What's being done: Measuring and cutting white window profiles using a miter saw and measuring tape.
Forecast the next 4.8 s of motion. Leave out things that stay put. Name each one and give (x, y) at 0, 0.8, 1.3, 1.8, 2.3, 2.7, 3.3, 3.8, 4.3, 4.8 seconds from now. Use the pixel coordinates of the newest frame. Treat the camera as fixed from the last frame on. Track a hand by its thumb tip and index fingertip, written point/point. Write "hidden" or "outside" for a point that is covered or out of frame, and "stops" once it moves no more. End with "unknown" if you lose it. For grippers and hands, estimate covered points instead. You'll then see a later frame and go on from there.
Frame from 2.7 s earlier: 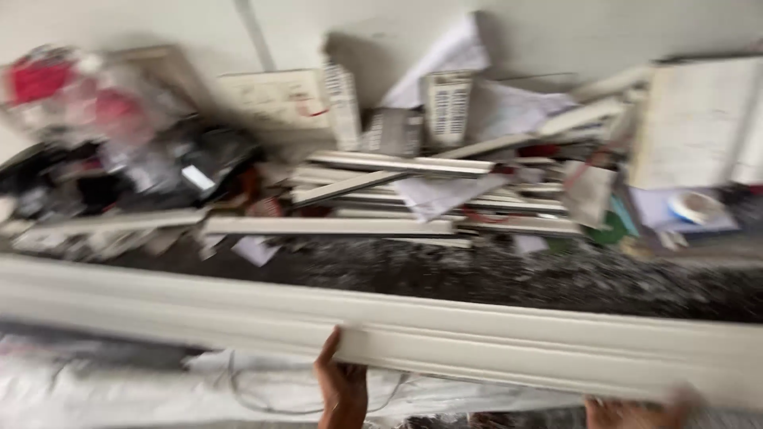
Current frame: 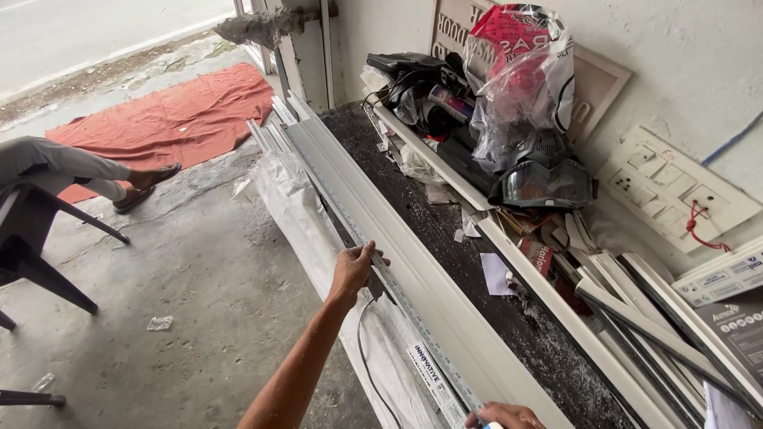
round white and blue tape measure: (491, 424) outside outside outside outside outside outside outside outside outside

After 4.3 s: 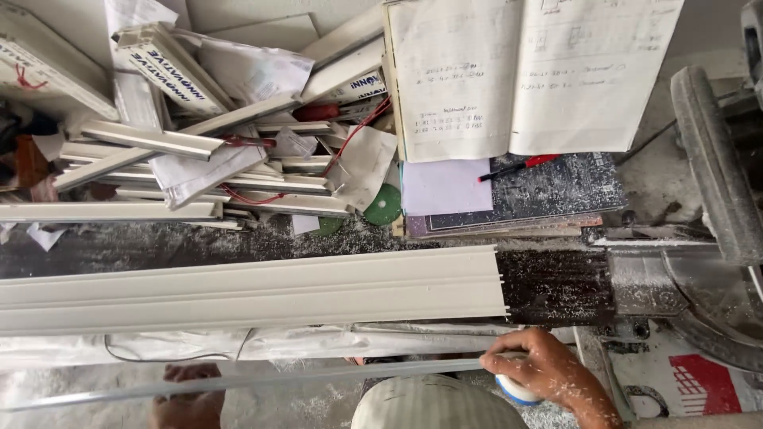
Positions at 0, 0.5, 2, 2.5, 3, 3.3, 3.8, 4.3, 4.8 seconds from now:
round white and blue tape measure: (517, 385) (439, 392) (448, 189) stops
black marker with red end: (508, 170) (508, 170) (431, 334) (485, 338) (546, 342) (490, 296) (480, 308) stops
red marker cap: (540, 160) (540, 160) (407, 348) hidden hidden hidden hidden hidden (366, 281)
left hand: (154, 385)/(162, 375) (177, 347)/(212, 336) (399, 357)/(401, 334) unknown
right hand: (482, 365)/(486, 364) (412, 371)/(416, 374) (425, 361)/(429, 347) unknown

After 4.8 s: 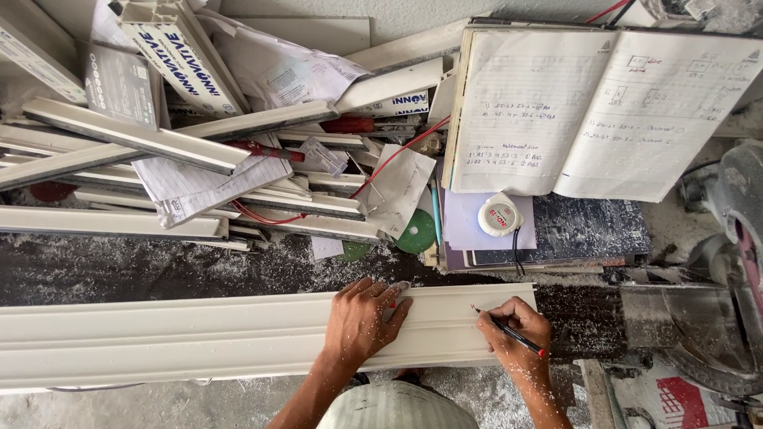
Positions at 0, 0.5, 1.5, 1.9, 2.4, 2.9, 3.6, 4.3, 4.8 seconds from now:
black marker with red end: (511, 332) (515, 330) (436, 379) (61, 419) (64, 406) (71, 404) (92, 404) (92, 394) hidden
left hand: (405, 301)/(402, 286) (407, 300)/(403, 285) (4, 312)/(6, 297) outside outside outside outside outside outside
right hand: (481, 315)/(488, 320) (483, 315)/(489, 318) (432, 372)/(431, 373) (41, 397)/(53, 392) (45, 387)/(57, 386) (55, 388)/(62, 388) (78, 381)/(88, 384) (82, 365)/(87, 372) (326, 360)/(317, 368)

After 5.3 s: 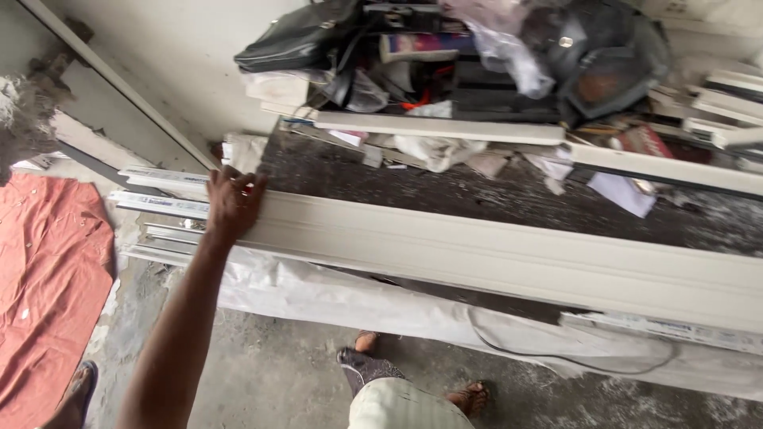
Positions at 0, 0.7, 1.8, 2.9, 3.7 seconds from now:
black marker with red end: hidden (351, 227) (356, 228) (384, 212) (416, 238)
red marker cap: hidden (253, 189) (256, 185) hidden (375, 242)
left hand: (265, 177)/(258, 179) (268, 176)/(268, 185) (268, 171)/(268, 182) (285, 172)/(295, 170) (380, 250)/(392, 241)

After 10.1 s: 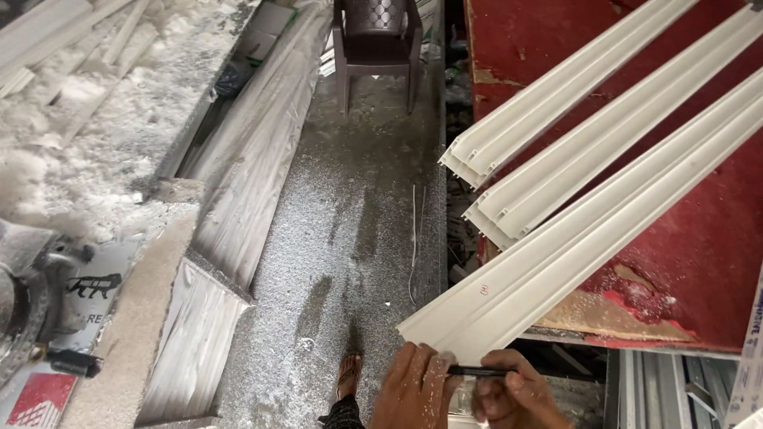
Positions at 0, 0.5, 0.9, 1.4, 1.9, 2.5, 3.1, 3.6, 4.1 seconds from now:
black marker with red end: (479, 372) (526, 398) (565, 347) (552, 334) (554, 336) (568, 324) (564, 319) (575, 321) (585, 291)
red marker cap: hidden (478, 419) (384, 362) (369, 357) (375, 360) (384, 364) (383, 363) (376, 361) hidden
left hand: (467, 386)/(456, 362) (509, 407)/(510, 362) (411, 357)/(407, 373) (391, 343)/(390, 363) (386, 337)/(397, 359) (405, 352)/(407, 363) (407, 353)/(407, 366) (398, 347)/(400, 358) (498, 322)/(456, 331)
right hand: (490, 379)/(475, 369) (513, 382)/(492, 356) (528, 328)/(516, 328) (511, 327)/(519, 332) (512, 326)/(518, 326) (530, 313)/(539, 318) (529, 308)/(538, 312) (535, 310)/(543, 315) (600, 269)/(576, 288)

